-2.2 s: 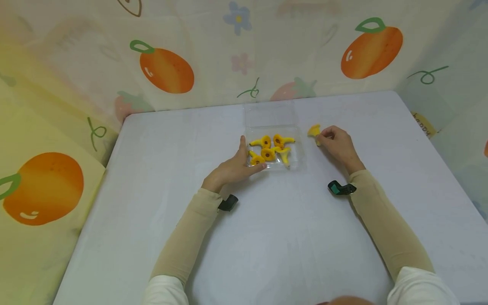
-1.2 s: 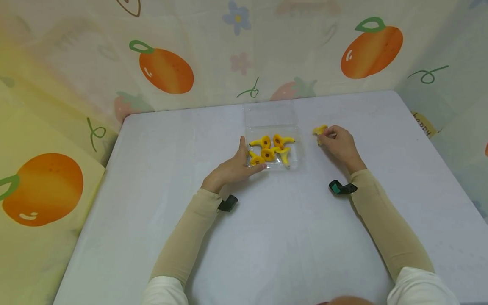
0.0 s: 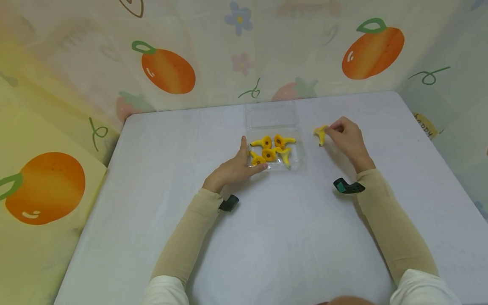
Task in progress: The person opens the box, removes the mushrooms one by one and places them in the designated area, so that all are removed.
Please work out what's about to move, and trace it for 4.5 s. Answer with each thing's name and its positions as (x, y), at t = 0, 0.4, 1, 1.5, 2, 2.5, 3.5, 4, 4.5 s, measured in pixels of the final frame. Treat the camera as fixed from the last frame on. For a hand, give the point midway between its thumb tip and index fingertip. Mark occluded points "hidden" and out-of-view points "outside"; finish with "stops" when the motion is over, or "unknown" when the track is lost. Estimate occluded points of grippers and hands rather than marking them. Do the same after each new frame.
right hand: (323, 130) (321, 128) (315, 122) (304, 116) (290, 117) (280, 120) (269, 130) (269, 136) (268, 138)

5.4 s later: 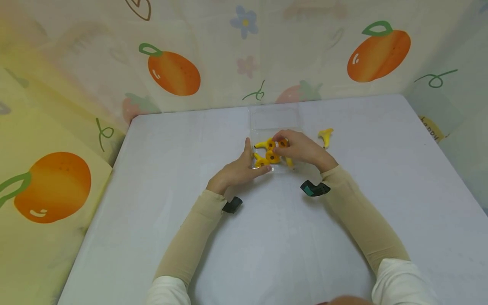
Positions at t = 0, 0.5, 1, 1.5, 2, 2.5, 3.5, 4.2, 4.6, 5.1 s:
yellow toy mushroom: (272, 157) (272, 157) (272, 156) (272, 157) (272, 156) (272, 155) (271, 151) stops

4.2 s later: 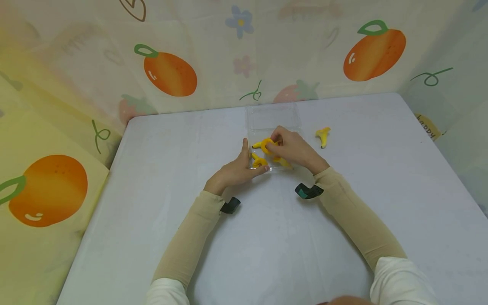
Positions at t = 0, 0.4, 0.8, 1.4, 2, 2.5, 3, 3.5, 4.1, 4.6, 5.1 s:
yellow toy mushroom: (268, 147) (268, 147) (269, 148) (271, 149) (271, 149) (269, 145) (268, 141) (269, 138) (271, 133) (279, 126) (284, 122)
right hand: (265, 144) (265, 148) (266, 150) (263, 144) (268, 145) (268, 142) (265, 143) (267, 141) (272, 137) (279, 131) (284, 127)

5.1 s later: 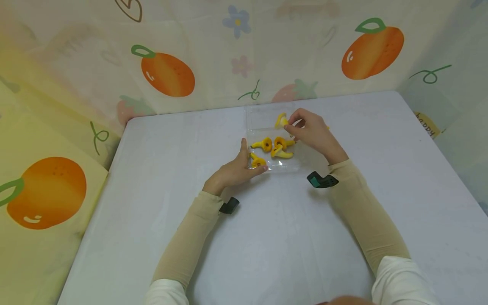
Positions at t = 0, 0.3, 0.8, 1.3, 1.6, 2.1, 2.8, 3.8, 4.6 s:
yellow toy mushroom: (282, 121) (286, 119) (293, 116) (298, 116) (304, 115) (313, 111) (326, 108) (340, 105) (343, 110)
right hand: (283, 127) (286, 125) (293, 122) (298, 122) (305, 121) (313, 116) (324, 113) (337, 111) (340, 115)

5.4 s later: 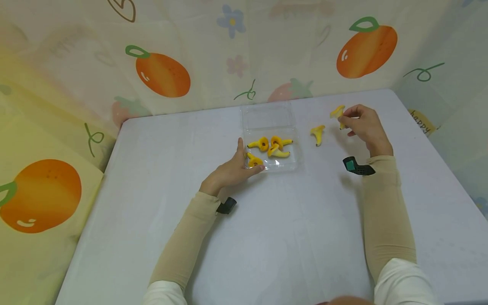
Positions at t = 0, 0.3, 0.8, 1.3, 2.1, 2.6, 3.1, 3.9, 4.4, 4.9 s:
yellow toy mushroom: (339, 113) (337, 116) (336, 121) (335, 124) (334, 127) stops
right hand: (335, 117) (333, 120) (332, 125) (331, 128) (330, 130) (331, 131) (330, 132) (334, 129) (337, 120) (327, 113)

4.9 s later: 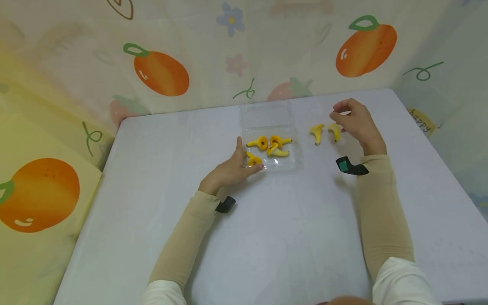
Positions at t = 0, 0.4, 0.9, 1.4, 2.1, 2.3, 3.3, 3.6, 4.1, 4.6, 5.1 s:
right hand: (326, 112) (306, 115) (290, 124) (279, 134) (271, 143) (270, 145) (269, 149) (269, 149) (270, 149) (270, 152) (268, 154)

